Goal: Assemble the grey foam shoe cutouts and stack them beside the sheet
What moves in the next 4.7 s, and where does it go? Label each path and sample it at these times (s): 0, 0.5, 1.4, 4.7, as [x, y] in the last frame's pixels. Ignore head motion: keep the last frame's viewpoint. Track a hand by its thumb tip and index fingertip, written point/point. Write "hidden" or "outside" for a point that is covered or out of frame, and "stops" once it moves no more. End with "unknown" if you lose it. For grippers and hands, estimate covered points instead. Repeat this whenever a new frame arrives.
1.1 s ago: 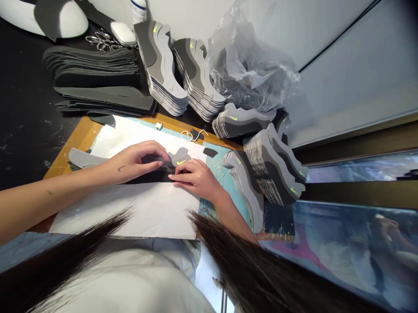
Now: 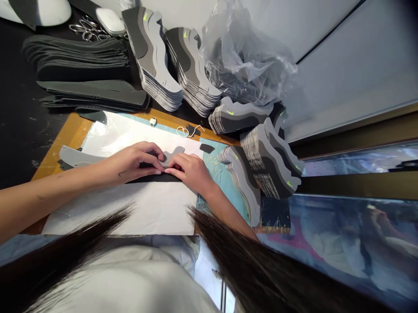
left hand: [162, 172]/[164, 174] [162, 169]/[168, 165] [165, 185]/[174, 157] unknown
right hand: [165, 169]/[169, 169] [161, 181]/[166, 171] [196, 149]/[190, 149] [149, 186]/[143, 145]

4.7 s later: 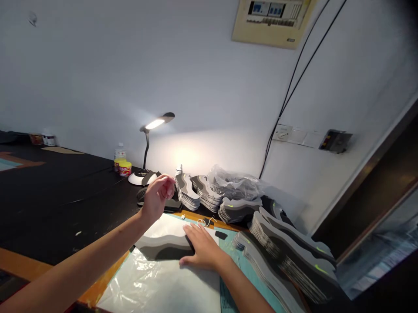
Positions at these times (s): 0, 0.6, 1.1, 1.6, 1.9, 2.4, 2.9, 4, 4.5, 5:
grey and black foam shoe panel: [167, 246] [201, 212] [195, 215] [192, 214] [194, 208] [196, 212] [244, 221] [270, 271] stops
left hand: [169, 175]/[175, 177] [194, 215]/[192, 212] [195, 217]/[194, 223] [186, 208]/[186, 219] [190, 212]/[192, 222] [191, 222]/[191, 222] [193, 231]/[203, 233] [168, 210]/[168, 205] [168, 205]/[168, 199] [128, 200]/[126, 196]
right hand: [180, 264]/[181, 226] [198, 223]/[209, 215] [202, 224]/[201, 222] [201, 226]/[206, 213] [195, 235]/[204, 208] [212, 234]/[206, 240] [239, 231]/[246, 215] [203, 239]/[199, 234] [203, 242]/[198, 238] [204, 243]/[198, 239]

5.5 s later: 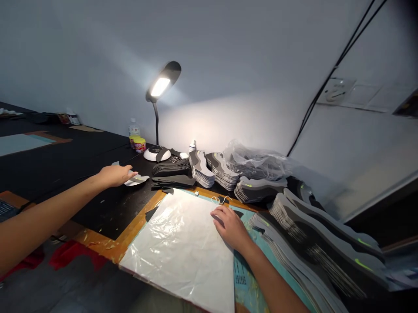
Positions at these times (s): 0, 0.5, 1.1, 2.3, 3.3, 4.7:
grey wavy foam shoe cutout: [129, 177] [143, 193] [171, 226] [190, 225] [188, 214] [191, 215]
black foam strip: [174, 180] [174, 180] [174, 180] [176, 178] [203, 219] [199, 226]
right hand: [216, 220]/[210, 215] [216, 220]/[210, 216] [217, 221]/[210, 216] [203, 241]/[200, 217] [231, 205]/[222, 218] [221, 231]/[221, 229]

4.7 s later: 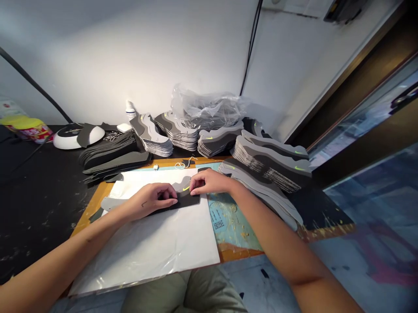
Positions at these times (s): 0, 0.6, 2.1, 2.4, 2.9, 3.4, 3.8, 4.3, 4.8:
left hand: [178, 200]/[175, 201] [179, 200]/[175, 201] [178, 198]/[175, 200] [178, 198]/[175, 200] [177, 199]/[175, 200] [175, 199]/[174, 198] [168, 196]/[168, 194] stops
right hand: [192, 195]/[191, 193] [193, 187]/[192, 188] [192, 199]/[192, 193] [191, 200]/[192, 193] [185, 209]/[194, 202] [175, 201]/[183, 199] [182, 193]/[192, 192] [178, 198]/[188, 199] [172, 194]/[185, 200]

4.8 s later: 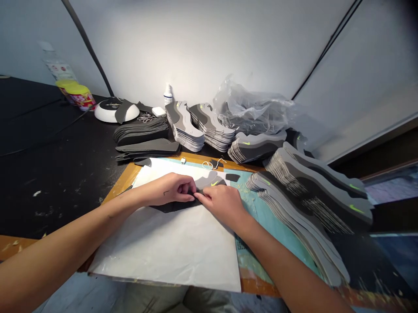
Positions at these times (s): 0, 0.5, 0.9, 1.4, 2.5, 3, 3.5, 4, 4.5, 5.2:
grey wavy foam shoe cutout: [174, 190] [172, 191] [172, 191] [173, 190] [175, 186] [177, 188] [188, 166] [193, 182] [193, 186] [186, 187]
black foam strip: [181, 203] [179, 204] [179, 204] [179, 203] [181, 202] [185, 201] [195, 177] [201, 192] [202, 198] [193, 199]
left hand: [196, 198]/[194, 195] [189, 201]/[193, 195] [190, 203]/[193, 195] [188, 202]/[191, 194] [186, 204]/[192, 188] [187, 213]/[184, 183] [194, 183]/[192, 157] [203, 183]/[201, 181] [205, 191]/[200, 188] [201, 190]/[187, 192]
right hand: [196, 193]/[207, 203] [196, 194]/[208, 202] [194, 196]/[200, 198] [195, 194]/[206, 203] [198, 197]/[207, 198] [193, 196]/[204, 192] [233, 169]/[241, 162] [211, 181]/[211, 199] [221, 177]/[222, 197] [234, 168]/[230, 181]

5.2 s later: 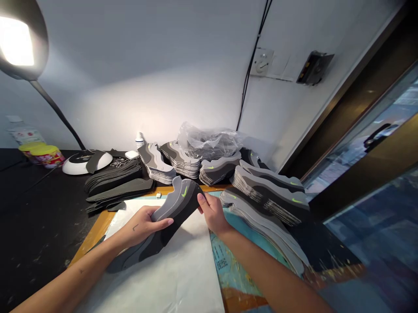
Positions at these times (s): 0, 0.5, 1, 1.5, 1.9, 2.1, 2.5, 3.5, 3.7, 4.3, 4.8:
grey wavy foam shoe cutout: [160, 222] [158, 224] [160, 223] [159, 222] [158, 222] [159, 222] [171, 193] [169, 180] [175, 179] [260, 219] [254, 218]
black foam strip: [168, 231] [163, 236] [164, 235] [164, 233] [163, 233] [164, 233] [176, 202] [174, 192] [180, 189] [257, 227] [252, 224]
left hand: [174, 220]/[163, 226] [170, 225]/[162, 228] [170, 222]/[167, 222] [171, 221]/[165, 222] [171, 221]/[163, 222] [170, 220]/[165, 218] [146, 192]/[142, 197] [154, 194]/[149, 203] [154, 194]/[152, 202] [152, 194]/[156, 193] [148, 193]/[154, 194]
right hand: [198, 193]/[199, 205] [198, 192]/[197, 200] [187, 204]/[188, 197] [182, 211]/[187, 197] [181, 216]/[187, 190] [183, 213]/[188, 189] [197, 192]/[205, 182] [201, 186]/[199, 184] [211, 181]/[211, 176] [231, 194]/[237, 203] [223, 191]/[222, 199]

